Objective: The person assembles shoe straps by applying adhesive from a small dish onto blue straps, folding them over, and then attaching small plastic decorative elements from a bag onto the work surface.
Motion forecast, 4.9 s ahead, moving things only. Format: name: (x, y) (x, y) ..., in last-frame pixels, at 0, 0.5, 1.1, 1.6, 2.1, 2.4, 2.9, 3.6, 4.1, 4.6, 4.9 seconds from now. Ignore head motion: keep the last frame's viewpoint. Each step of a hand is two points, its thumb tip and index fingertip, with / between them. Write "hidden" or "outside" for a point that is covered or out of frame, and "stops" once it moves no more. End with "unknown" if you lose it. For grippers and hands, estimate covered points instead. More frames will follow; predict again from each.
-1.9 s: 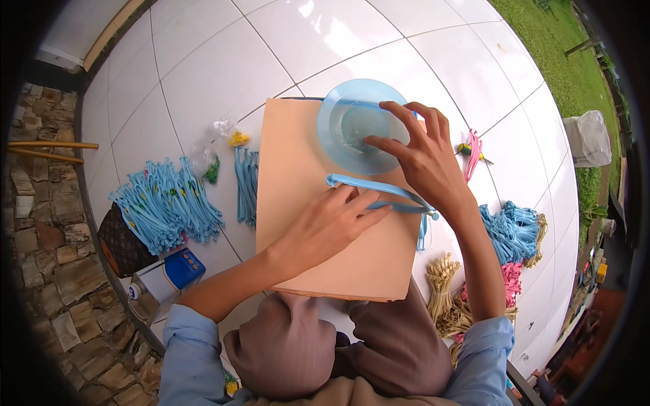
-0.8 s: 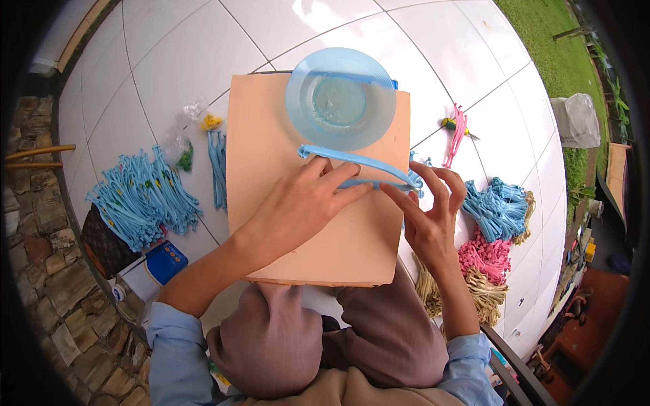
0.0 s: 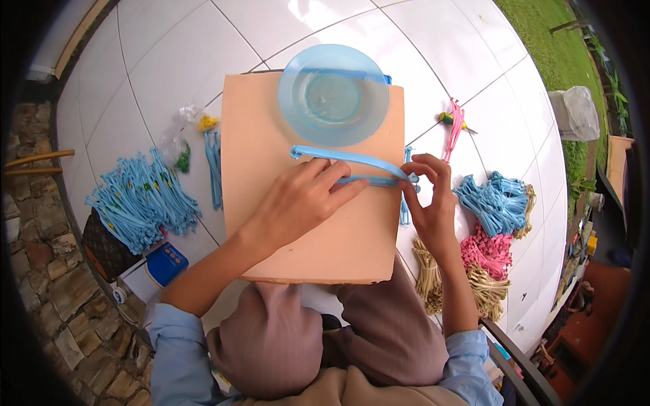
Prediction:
light blue shoe strap: (368, 166) (450, 349) (81, 285) (215, 180) hidden hidden hidden hidden hidden hidden hidden
light blue shoe strap: hidden hidden hidden hidden hidden hidden hidden hidden (459, 179) (607, 299) (536, 315)
left hand: (333, 197)/(359, 181) (311, 368)/(264, 373) (42, 251)/(38, 256) (201, 156)/(201, 161) (222, 171)/(216, 160) (188, 179)/(185, 163) (521, 188)/(516, 161) (394, 186)/(397, 169) (455, 199)/(456, 183) unknown
right hand: (403, 184)/(415, 158) (480, 366)/(586, 301) (42, 253)/(27, 182) (219, 189)/(231, 168) (228, 184)/(244, 157) (200, 209)/(214, 180) (509, 153)/(520, 121) (400, 177)/(415, 165) (463, 202)/(488, 186) (585, 314)/(618, 261) (498, 360)/(573, 255)

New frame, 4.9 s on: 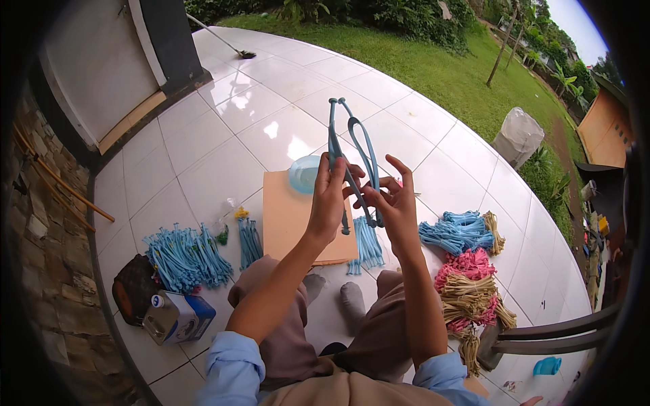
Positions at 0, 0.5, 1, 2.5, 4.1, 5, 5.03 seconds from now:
light blue shoe strap: (353, 162) (358, 139) (402, 221) (357, 212) (335, 209) stops
left hand: (337, 157)/(345, 164) (341, 192)/(344, 203) (387, 245)/(388, 198) (342, 168)/(341, 146) (294, 219)/(314, 211) (309, 226)/(328, 209) (310, 226)/(329, 209)
right hand: (367, 188)/(388, 159) (401, 180)/(425, 147) (423, 226)/(428, 181) (346, 225)/(339, 222) (360, 215)/(360, 193) (356, 225)/(365, 201) (356, 225)/(365, 201)

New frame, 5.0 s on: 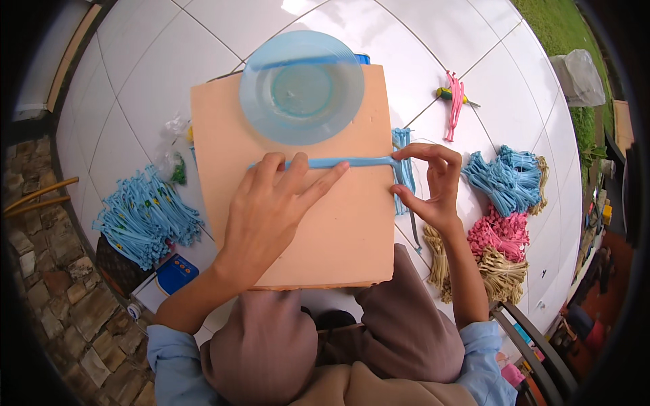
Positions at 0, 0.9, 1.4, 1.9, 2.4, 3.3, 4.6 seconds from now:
light blue shoe strap: (357, 162) (366, 161) (344, 180) (343, 181) (344, 180) (365, 161) (395, 203)
left hand: (295, 199)/(336, 164) (314, 192)/(343, 167) (321, 191)/(344, 167) (321, 189)/(347, 165) (320, 190)/(347, 167) (317, 186)/(345, 166) (334, 193)/(333, 183)
right hand: (389, 190)/(420, 153) (417, 160)/(417, 136) (343, 112)/(312, 104) (339, 112)/(316, 105) (334, 116)/(305, 102) (400, 175)/(391, 152) (447, 213)/(482, 189)

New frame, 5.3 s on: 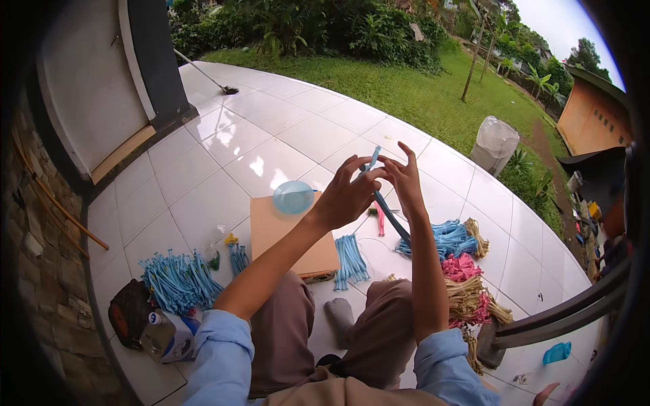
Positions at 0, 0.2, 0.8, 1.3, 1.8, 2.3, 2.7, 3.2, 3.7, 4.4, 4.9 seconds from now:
light blue shoe strap: (378, 195) (372, 192) (384, 205) (367, 196) (340, 219) (325, 233) (322, 230) (321, 230) (321, 230) (322, 230) (315, 233)
left hand: (368, 195)/(375, 189) (361, 182)/(371, 175) (369, 211)/(375, 204) (348, 172)/(357, 173) (304, 219)/(305, 215) (293, 246)/(304, 238) (288, 242)/(303, 234) (285, 243)/(302, 235) (286, 244)/(302, 236) (292, 246)/(305, 235) (295, 248)/(307, 234)
right hand: (384, 162)/(394, 147) (403, 187)/(408, 164) (400, 180)/(396, 168) (376, 191)/(375, 187) (355, 209)/(354, 190) (337, 229)/(337, 205) (336, 228)/(337, 203) (335, 228)/(340, 201) (334, 229)/(337, 198) (334, 232)/(332, 206) (344, 231)/(322, 230)

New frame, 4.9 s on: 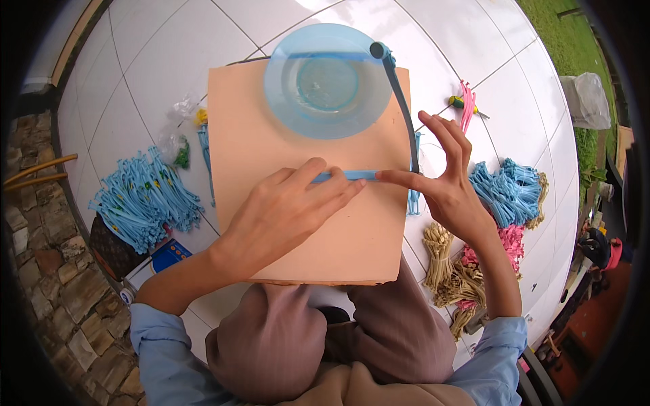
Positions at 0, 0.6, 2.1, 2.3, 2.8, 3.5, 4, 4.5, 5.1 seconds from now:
light blue shoe strap: (372, 176) (378, 176) hidden hidden (191, 193) hidden hidden hidden hidden
clear plastic bag of yellow flowers: (193, 113) (193, 113) (193, 113) (193, 113) (193, 113) (193, 113) (163, 112) (91, 241) (311, 267)
left hand: (320, 210)/(353, 178) (318, 208)/(356, 180) outside unknown

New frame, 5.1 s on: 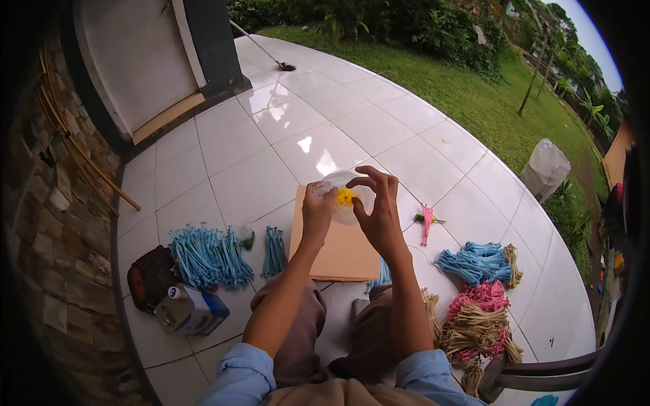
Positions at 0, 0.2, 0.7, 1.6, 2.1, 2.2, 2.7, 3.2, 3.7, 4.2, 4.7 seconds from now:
clear plastic bag of yellow flowers: (342, 197) (342, 198) (333, 221) (340, 234) (336, 254) stops
small yellow plastic flower: hidden hidden hidden (345, 206) (352, 208) (352, 216) (355, 233) stops
small yellow plastic flower: hidden hidden hidden (349, 199) (353, 201) (347, 204) (344, 206) (355, 197) (356, 204) (366, 224) (360, 223)
small yellow plastic flower: hidden hidden hidden (348, 198) (352, 200) (346, 204) (343, 205) (354, 196) (352, 203) (338, 210) (349, 198)
left hand: (336, 190)/(327, 185) (338, 194)/(328, 186) (330, 212)/(320, 198) (338, 211)/(320, 186) (348, 199)/(349, 198) (343, 202)/(343, 202) (343, 205)/(343, 205) (348, 199)/(352, 197) (348, 202)/(348, 203) (339, 208)/(335, 208) (344, 196)/(346, 198)
right hand: (355, 201)/(359, 168) (356, 202)/(356, 171) (341, 221)/(338, 186) (352, 203)/(363, 176) (356, 202)/(369, 188) (354, 210)/(365, 198) (357, 204)/(367, 188) (354, 201)/(367, 184) (360, 202)/(372, 185) (372, 220)/(381, 205) (350, 204)/(362, 188)

